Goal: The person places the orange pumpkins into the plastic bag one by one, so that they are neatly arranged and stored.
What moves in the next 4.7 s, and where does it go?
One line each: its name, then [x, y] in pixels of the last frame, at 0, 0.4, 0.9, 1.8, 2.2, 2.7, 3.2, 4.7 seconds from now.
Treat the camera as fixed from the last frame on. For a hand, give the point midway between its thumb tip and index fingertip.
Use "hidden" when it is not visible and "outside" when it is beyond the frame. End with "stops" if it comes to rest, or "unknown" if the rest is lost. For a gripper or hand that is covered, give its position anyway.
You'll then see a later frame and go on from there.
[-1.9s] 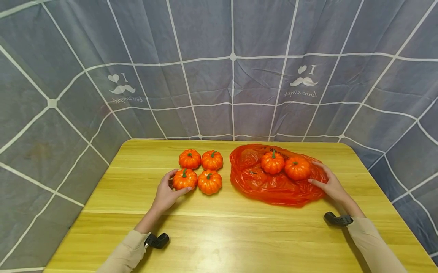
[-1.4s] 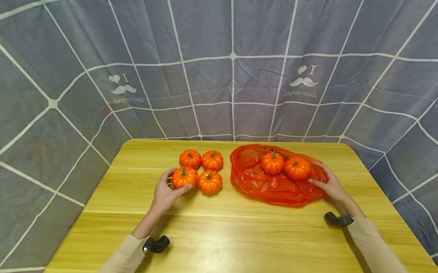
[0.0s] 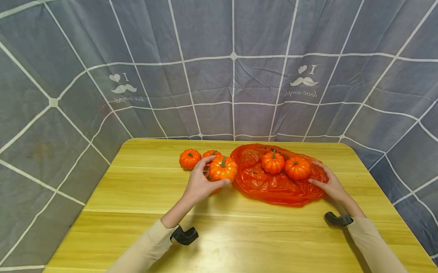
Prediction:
small orange pumpkin: [223, 169] [239, 165] [253, 157] [256, 150] [253, 153] [251, 157] [250, 159] [251, 161]
left hand: [221, 168] [236, 164] [251, 155] [254, 149] [251, 152] [248, 155] [248, 157] [249, 153]

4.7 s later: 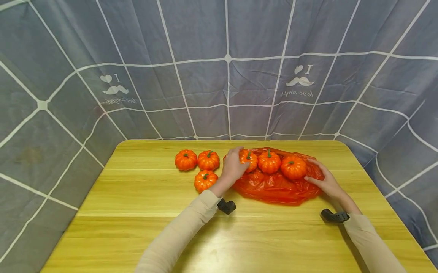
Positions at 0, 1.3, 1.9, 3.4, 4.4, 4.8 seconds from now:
small orange pumpkin: [205, 180] [205, 180] [205, 180] [206, 184] [222, 189] [236, 188]
left hand: [244, 154] [211, 162] [202, 176] [203, 184] [219, 188] [232, 186]

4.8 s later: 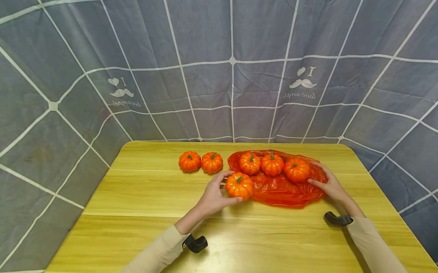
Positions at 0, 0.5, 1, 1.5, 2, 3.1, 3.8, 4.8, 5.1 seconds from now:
small orange pumpkin: [240, 187] [262, 180] [279, 181] [292, 182] stops
left hand: [236, 185] [258, 180] [277, 179] [289, 180] [291, 185] [291, 186] [287, 186] [277, 177] [267, 172]

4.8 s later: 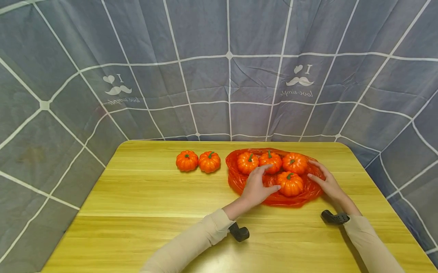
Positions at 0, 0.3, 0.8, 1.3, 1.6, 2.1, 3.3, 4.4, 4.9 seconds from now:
left hand: [275, 176] [265, 171] [242, 164] [219, 163] [207, 163] [190, 160] [183, 160] [181, 162] [189, 159]

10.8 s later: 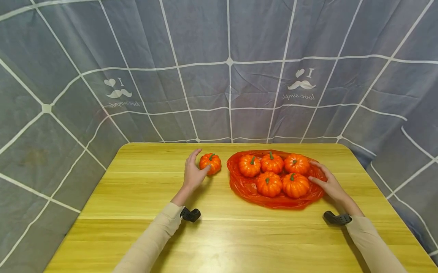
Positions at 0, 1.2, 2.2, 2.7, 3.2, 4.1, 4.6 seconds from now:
small orange pumpkin: [211, 164] [211, 163] [209, 165] [211, 167] [225, 165] [248, 175] [246, 180]
left hand: [204, 157] [210, 162] [208, 164] [210, 165] [223, 164] [247, 174] [245, 180]

